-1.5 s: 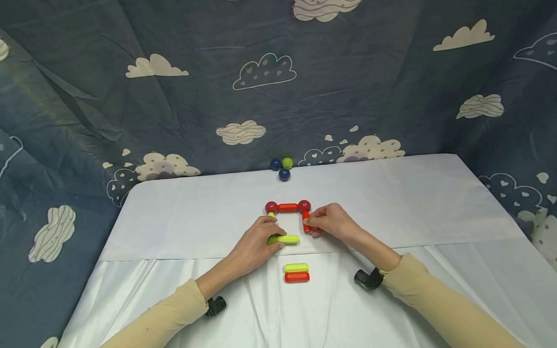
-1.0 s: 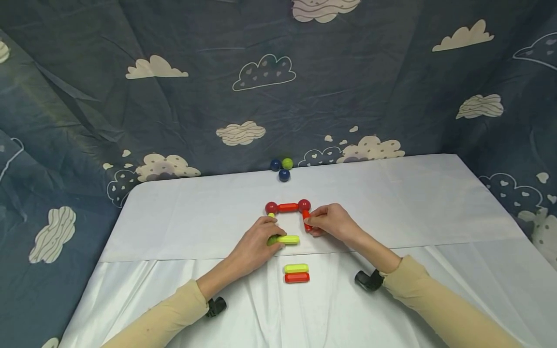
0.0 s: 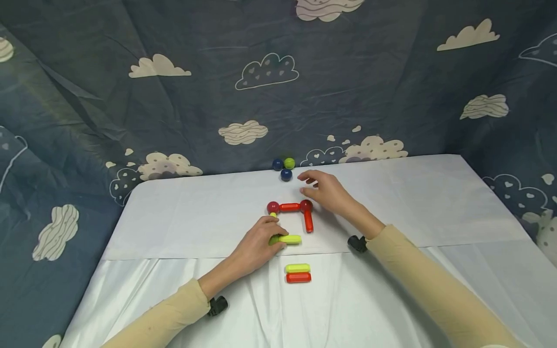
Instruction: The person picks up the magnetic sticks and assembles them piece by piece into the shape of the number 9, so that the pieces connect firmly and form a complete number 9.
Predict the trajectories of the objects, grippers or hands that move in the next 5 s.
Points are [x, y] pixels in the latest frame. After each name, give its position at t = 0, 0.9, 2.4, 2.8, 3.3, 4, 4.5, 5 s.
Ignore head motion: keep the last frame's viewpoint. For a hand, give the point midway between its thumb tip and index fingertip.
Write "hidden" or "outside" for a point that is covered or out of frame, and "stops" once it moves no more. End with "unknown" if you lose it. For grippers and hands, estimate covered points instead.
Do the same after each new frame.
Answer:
blue magnetic ball: [286, 175] [287, 176] [312, 239] stops
left hand: [295, 239] [294, 239] [294, 239] [295, 239] [295, 239] [307, 240] stops
right hand: [307, 185] [293, 176] [317, 240] [316, 241] [315, 242] [315, 241] [321, 228] [316, 218]

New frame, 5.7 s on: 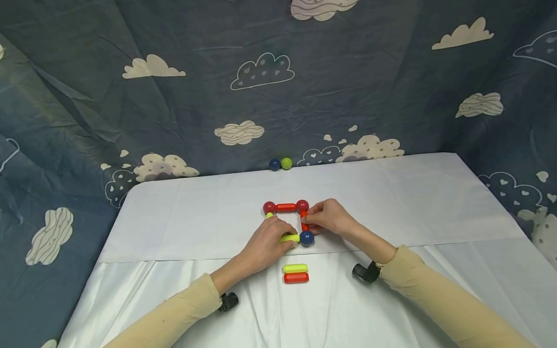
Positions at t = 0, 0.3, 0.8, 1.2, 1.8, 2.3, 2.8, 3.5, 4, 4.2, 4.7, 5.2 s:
yellow-green magnetic stick: [295, 268] [295, 268] [295, 268] [295, 268] [295, 268] [295, 268] [294, 268] [302, 262] [311, 259] stops
right hand: [313, 219] [313, 219] [313, 219] [313, 219] [314, 218] [324, 224] [307, 263] [306, 260] [317, 256] stops

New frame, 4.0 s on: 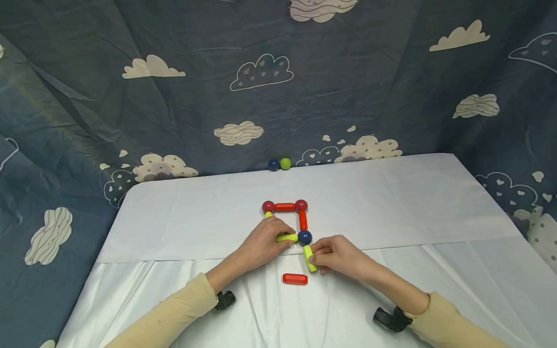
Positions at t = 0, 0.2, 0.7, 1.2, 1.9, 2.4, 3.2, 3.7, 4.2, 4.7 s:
green magnetic ball: [285, 163] [285, 163] [285, 163] [285, 163] [285, 163] [285, 163] [287, 164] [294, 186] [311, 250] [314, 276]
right hand: [316, 256] [316, 255] [315, 253] [315, 253] [312, 198] [296, 164] [294, 165] [300, 188] [316, 248] [318, 273]

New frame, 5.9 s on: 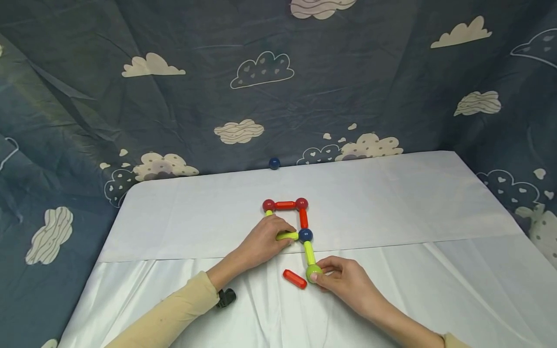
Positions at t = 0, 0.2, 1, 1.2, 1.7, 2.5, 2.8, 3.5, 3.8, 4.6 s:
left hand: [302, 236] [302, 236] [302, 236] [302, 234] [300, 269] [293, 278] [291, 276] [298, 276] [298, 276] [293, 248]

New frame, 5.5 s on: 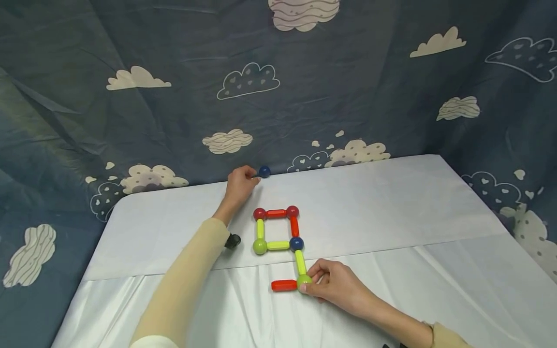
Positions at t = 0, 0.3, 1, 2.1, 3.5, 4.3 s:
blue magnetic ball: [265, 171] [265, 171] [259, 174] [243, 214] [257, 288] [262, 286]
left hand: [266, 176] [271, 171] [273, 176] [256, 211] [270, 286] [272, 285]

